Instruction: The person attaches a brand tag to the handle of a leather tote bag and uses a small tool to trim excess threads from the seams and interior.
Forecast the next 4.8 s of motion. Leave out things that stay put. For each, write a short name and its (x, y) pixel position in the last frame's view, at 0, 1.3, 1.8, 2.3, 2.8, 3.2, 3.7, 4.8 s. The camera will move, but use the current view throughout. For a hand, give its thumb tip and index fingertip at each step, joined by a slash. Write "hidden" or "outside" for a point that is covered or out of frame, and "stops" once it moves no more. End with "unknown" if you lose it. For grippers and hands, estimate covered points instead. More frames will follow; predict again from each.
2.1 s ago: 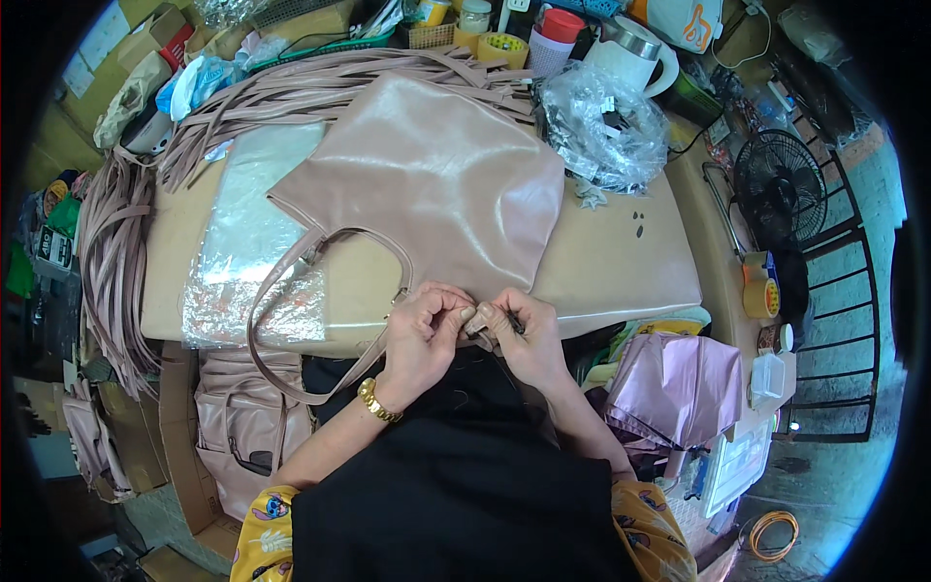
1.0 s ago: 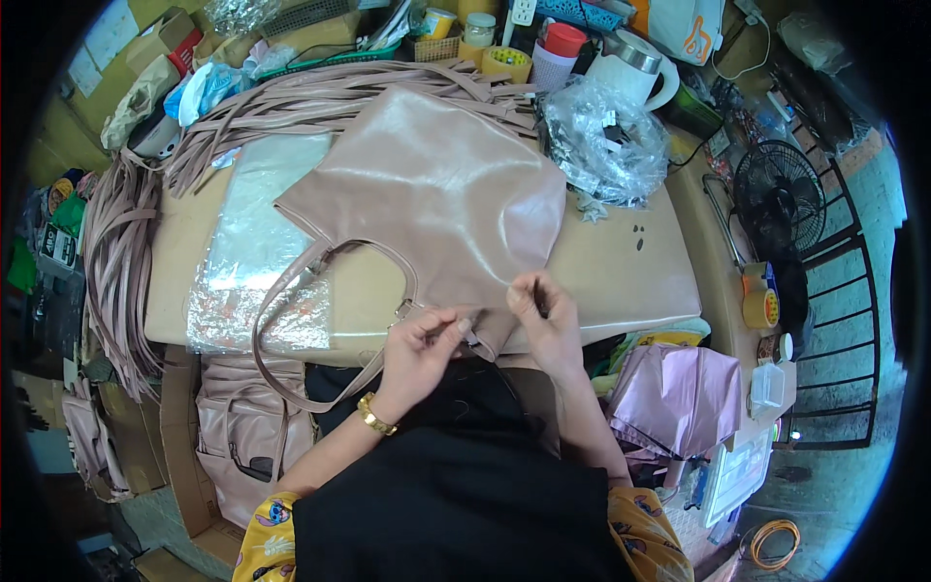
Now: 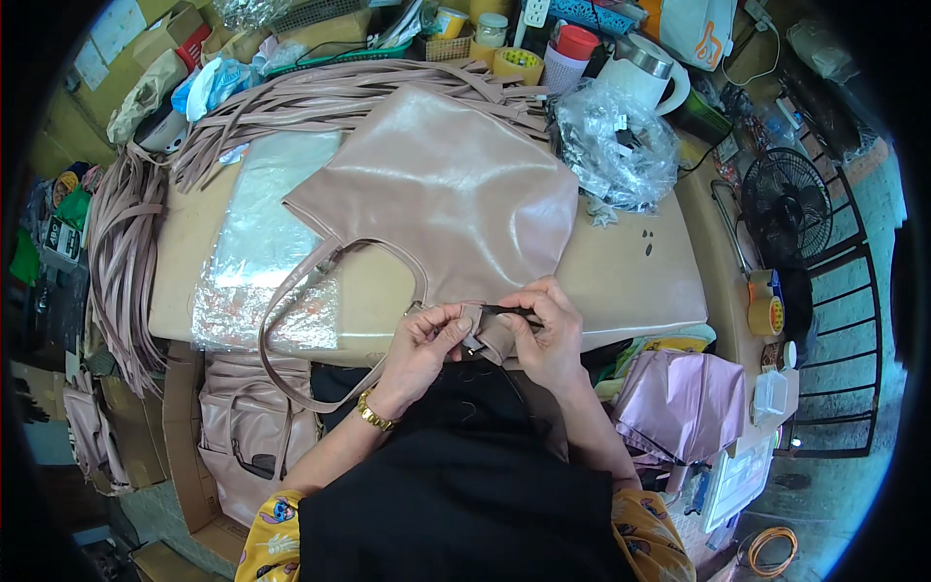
pink leather tote bag: (444, 201) (444, 202) (446, 201) (442, 203) (439, 230) (437, 231) (450, 232) (473, 241)
black thread snips: (511, 311) (516, 323) (547, 315) (493, 339) (552, 330) (561, 338) (569, 359) (568, 364)
left hand: (467, 322)/(479, 312) (474, 326)/(484, 315) (469, 324)/(481, 309) (334, 243)/(348, 209) (453, 356)/(469, 320) (394, 433)/(437, 431) (313, 315)/(329, 272) (534, 351)/(531, 346)
right hand: (500, 321)/(507, 302) (490, 332)/(491, 304) (504, 312)/(520, 309) (481, 334)/(498, 315) (552, 331)/(552, 325) (541, 352)/(549, 327) (545, 360)/(560, 321) (562, 373)/(576, 353)

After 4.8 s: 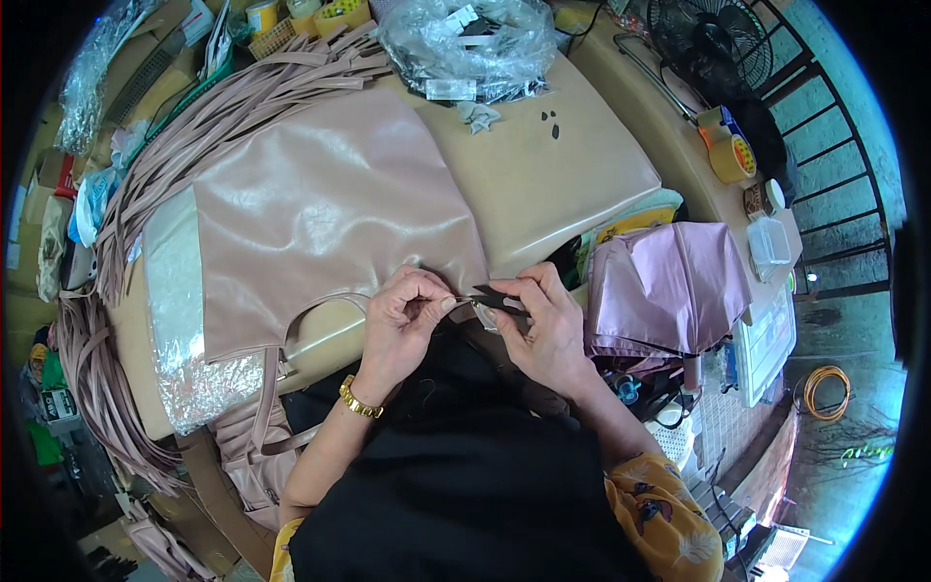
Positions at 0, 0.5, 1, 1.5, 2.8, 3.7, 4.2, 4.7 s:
pink leather tote bag: (332, 221) (335, 214) (347, 212) (344, 216) (329, 218) (318, 214) (310, 218) (310, 217)
black thread snips: (499, 301) (504, 306) (488, 306) (513, 300) (493, 295) (489, 272) (514, 260) (494, 259)
left hand: (452, 302)/(447, 299) (481, 328)/(468, 328) (488, 330)/(473, 329) (468, 390)/(440, 386) (433, 343)/(417, 329) (441, 280)/(441, 267) (419, 312)/(411, 317) (437, 272)/(433, 267)
right hand: (498, 313)/(501, 285) (492, 313)/(505, 291) (478, 318)/(491, 297) (492, 306)/(506, 280) (483, 307)/(489, 262) (462, 293)/(468, 287) (490, 279)/(503, 237) (492, 275)/(496, 241)

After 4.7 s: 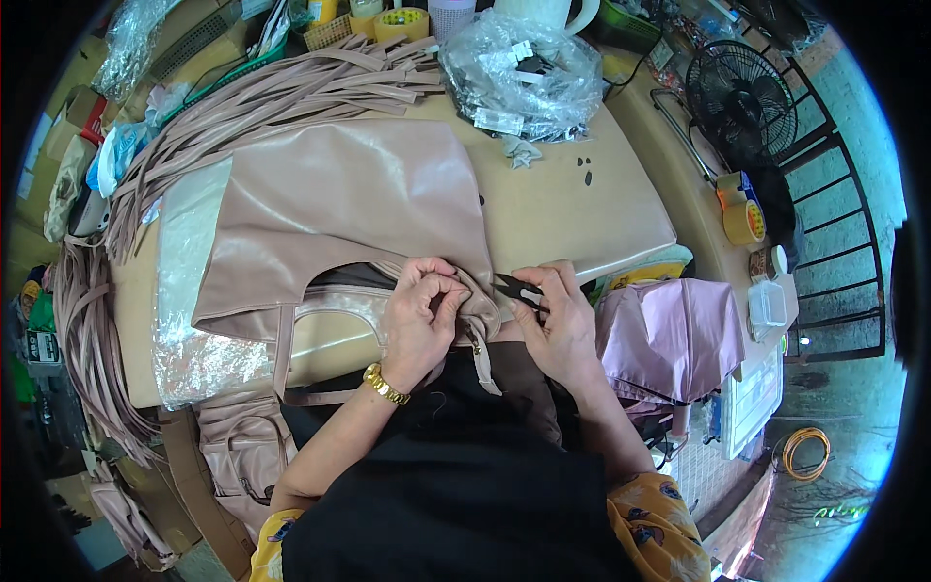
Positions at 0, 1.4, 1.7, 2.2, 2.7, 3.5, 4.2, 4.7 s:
black thread snips: (521, 291) (503, 312) (503, 315) (553, 322) (520, 317) (534, 305) (517, 316) (491, 323)
left hand: (462, 294)/(460, 289) (470, 326)/(465, 323) (477, 324)/(468, 324) (436, 350)/(429, 346) (481, 306)/(490, 269) (466, 308)/(461, 305) (456, 346)/(446, 341) (401, 319)/(396, 285)
right hand: (516, 305)/(525, 274) (517, 326)/(517, 303) (526, 333)/(522, 310) (524, 330)/(542, 303) (486, 324)/(482, 317) (503, 314)/(522, 286) (506, 315)/(512, 299) (467, 325)/(473, 298)

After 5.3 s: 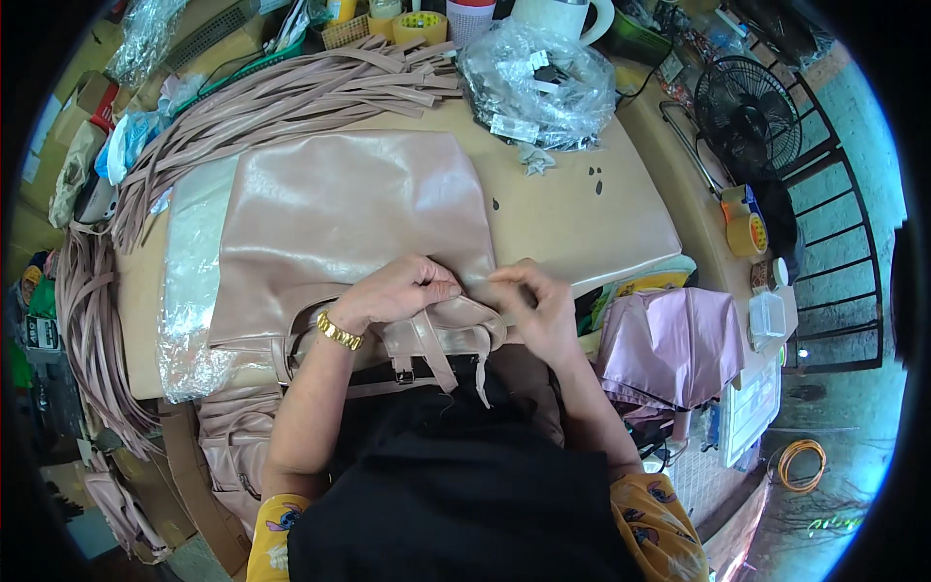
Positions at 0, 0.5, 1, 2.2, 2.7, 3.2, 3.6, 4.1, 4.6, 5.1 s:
black thread snips: (525, 295) (523, 286) (463, 321) (456, 340) (472, 360) (485, 277) (483, 268) (479, 278) (454, 319) (448, 276)
left hand: (458, 293)/(450, 300) (456, 288)/(454, 297) (459, 284)/(460, 292) (418, 353)/(426, 347) (418, 373)/(418, 355) (114, 212)/(107, 185) (304, 159)/(325, 114) (410, 311)/(419, 290) (388, 320)/(384, 319) (399, 307)/(391, 270)
right hand: (498, 288)/(500, 286) (500, 296)/(498, 282) (484, 306)/(487, 295) (440, 348)/(440, 332) (470, 361)/(466, 339) (468, 296)/(450, 281) (463, 291)/(454, 275) (457, 304)/(462, 298) (437, 326)/(442, 314) (433, 265)/(441, 265)

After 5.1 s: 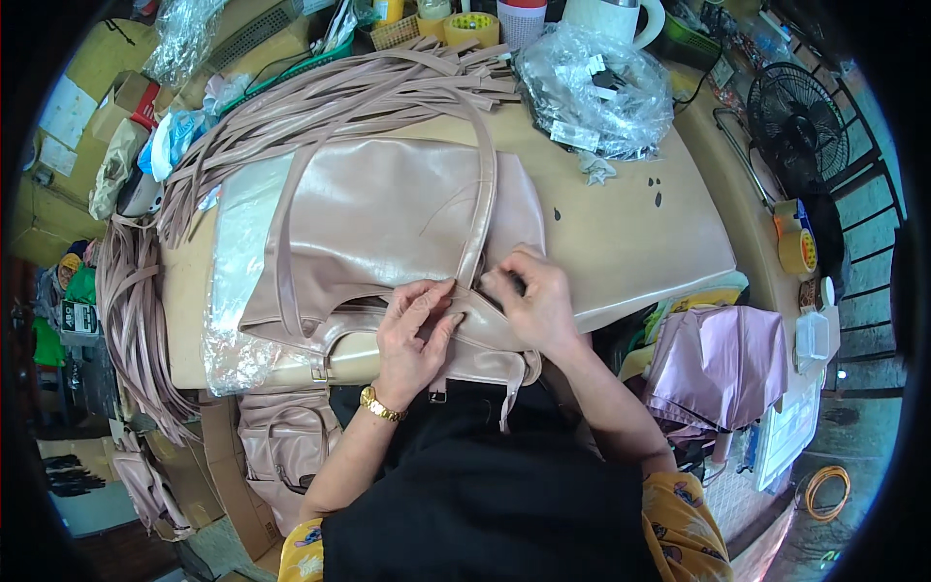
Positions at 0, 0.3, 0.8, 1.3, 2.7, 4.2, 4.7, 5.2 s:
pink leather tote bag: (400, 244) (400, 244) (418, 239) (420, 242) (420, 245) (415, 242) stops
black thread snips: (506, 288) (509, 305) (532, 343) (516, 355) (506, 354) (525, 303) (521, 290) (522, 279)
left hand: (455, 317)/(450, 280) (465, 307)/(452, 268) (415, 361)/(425, 346) (464, 349)/(463, 347) (446, 375)/(438, 385) (470, 301)/(470, 297) (474, 290)/(469, 287) (479, 286)/(474, 283)
right hand: (492, 276)/(500, 277) (502, 308)/(507, 291) (518, 339)/(520, 332) (514, 357)/(515, 343) (506, 365)/(517, 355) (531, 315)/(528, 287) (531, 301)/(523, 278) (524, 297)/(525, 274)

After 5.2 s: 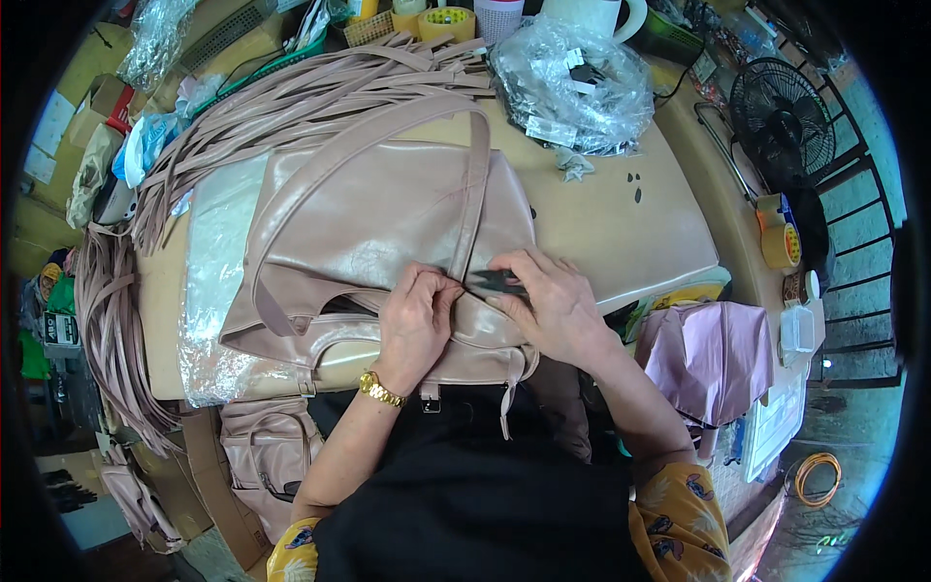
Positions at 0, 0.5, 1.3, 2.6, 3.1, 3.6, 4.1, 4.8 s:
pink leather tote bag: (386, 240) (383, 243) (377, 245) (394, 248) (385, 247) (388, 245) (410, 252) (395, 235)
black thread snips: (498, 281) (472, 290) (460, 297) (469, 124) (564, 339) (546, 337) (548, 330) (558, 287)
left hand: (453, 288)/(448, 286) (448, 292)/(439, 292) (438, 299)/(431, 313) (495, 311)/(492, 314) (491, 328)/(494, 322) (492, 336)/(498, 326) (374, 240)/(362, 171) (430, 500)/(452, 475)
right hand: (499, 299)/(500, 276) (488, 295)/(482, 281) (484, 303)/(481, 285) (471, 145)/(482, 93) (531, 337)/(536, 322) (518, 341)/(524, 336) (524, 336)/(525, 329) (538, 290)/(540, 293)

